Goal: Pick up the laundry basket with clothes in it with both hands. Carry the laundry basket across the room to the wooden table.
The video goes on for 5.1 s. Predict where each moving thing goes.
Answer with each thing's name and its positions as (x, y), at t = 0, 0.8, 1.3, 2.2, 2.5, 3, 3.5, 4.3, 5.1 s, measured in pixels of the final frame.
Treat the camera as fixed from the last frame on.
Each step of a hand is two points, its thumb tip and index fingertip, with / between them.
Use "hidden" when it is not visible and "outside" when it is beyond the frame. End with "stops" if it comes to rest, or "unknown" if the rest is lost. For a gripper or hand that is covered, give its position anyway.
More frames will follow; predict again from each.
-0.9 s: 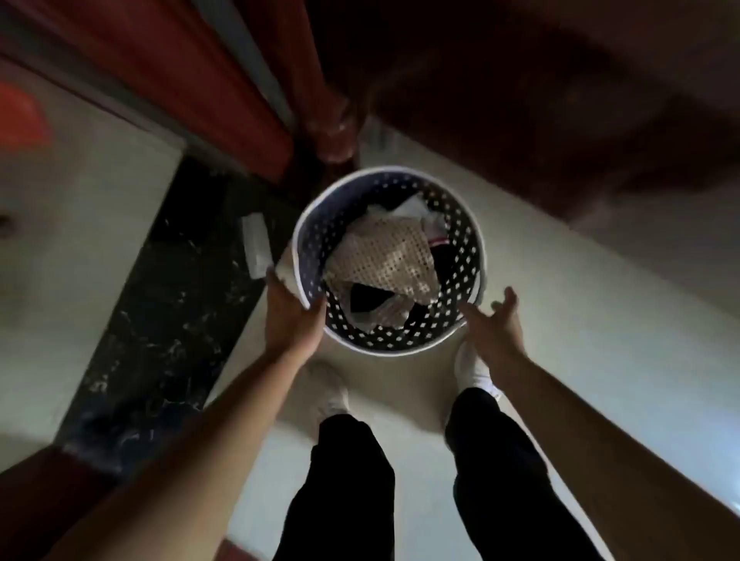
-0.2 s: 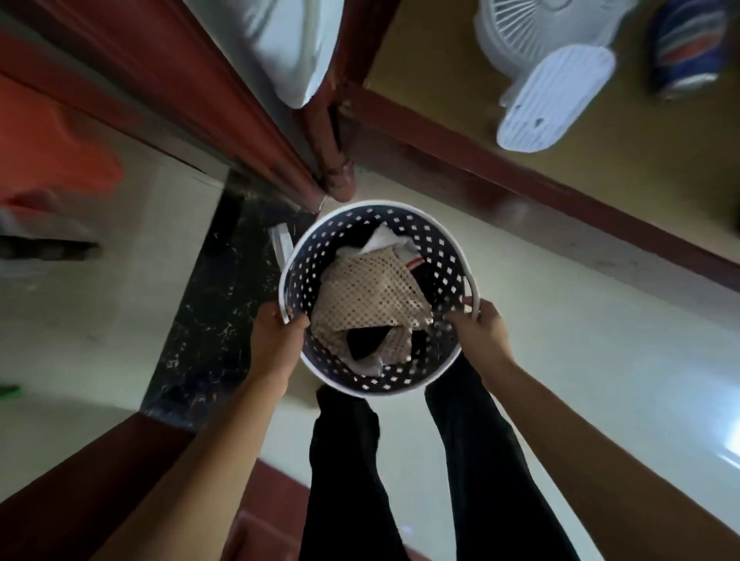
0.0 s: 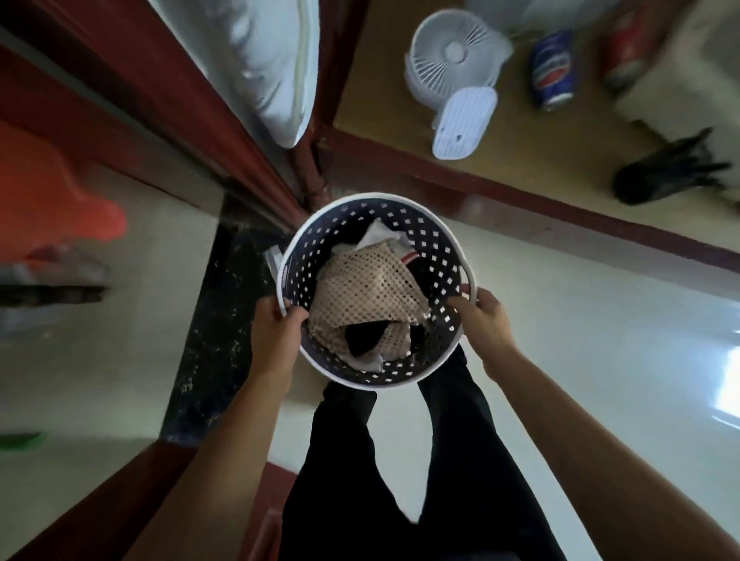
round perforated laundry basket with clothes: (375, 291) hidden hidden hidden outside outside outside outside outside

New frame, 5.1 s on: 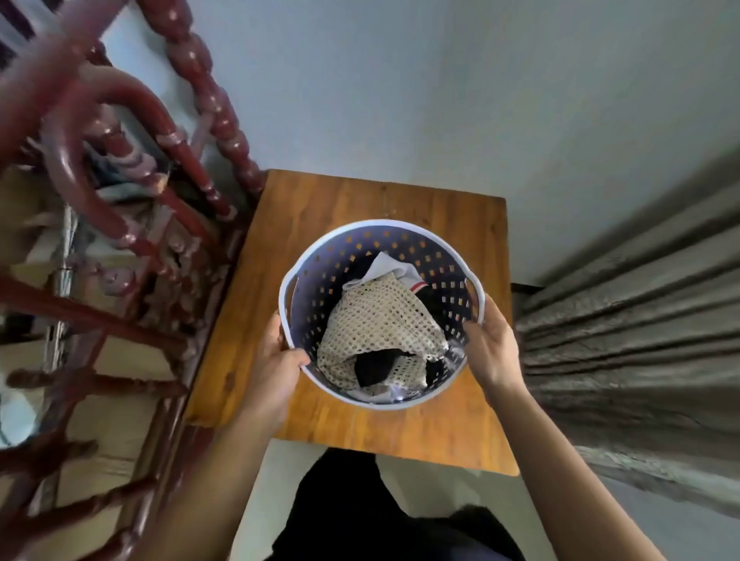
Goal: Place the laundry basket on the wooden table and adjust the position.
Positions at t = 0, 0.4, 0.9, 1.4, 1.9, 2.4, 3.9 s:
round perforated laundry basket with clothes: (382, 313) (350, 260) (356, 259) (323, 207) (297, 167) (290, 157) (288, 161)
left hand: (309, 362)/(313, 315) (285, 295)/(287, 255) (376, 342)/(361, 340) (309, 275)/(286, 276) (284, 231)/(259, 227) (280, 210)/(259, 222) (261, 208)/(237, 193)
right hand: (462, 319)/(452, 291) (426, 278)/(420, 254) (420, 283)/(423, 262) (362, 254)/(375, 252) (329, 208)/(344, 210) (313, 204)/(328, 183) (348, 178)/(363, 160)

